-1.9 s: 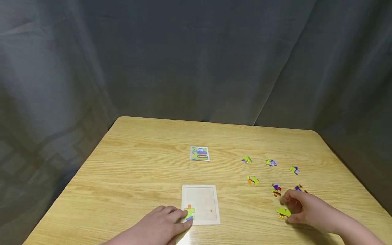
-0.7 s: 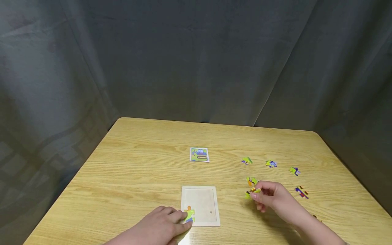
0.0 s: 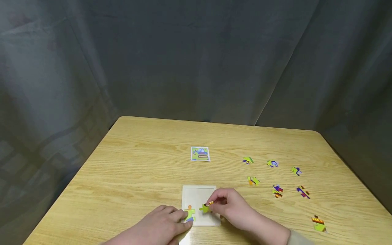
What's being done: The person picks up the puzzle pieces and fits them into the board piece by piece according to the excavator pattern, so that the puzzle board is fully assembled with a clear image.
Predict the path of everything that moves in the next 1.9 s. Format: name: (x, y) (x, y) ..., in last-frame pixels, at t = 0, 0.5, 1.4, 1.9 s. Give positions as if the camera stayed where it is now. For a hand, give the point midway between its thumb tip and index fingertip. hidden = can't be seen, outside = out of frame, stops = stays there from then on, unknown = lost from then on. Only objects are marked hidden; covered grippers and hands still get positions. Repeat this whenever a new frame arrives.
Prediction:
green edge puzzle piece with a bit of excavator track: (206, 208) (199, 214) stops
right hand: (210, 210) (204, 217) (201, 219) (200, 220)

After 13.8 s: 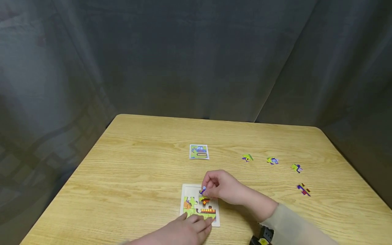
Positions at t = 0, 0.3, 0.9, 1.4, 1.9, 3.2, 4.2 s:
purple, red and green puzzle piece with excavator body: (204, 196) (201, 200) stops
left hand: outside outside outside (212, 244) outside (188, 209) (192, 212)
right hand: (206, 195) (202, 200) stops

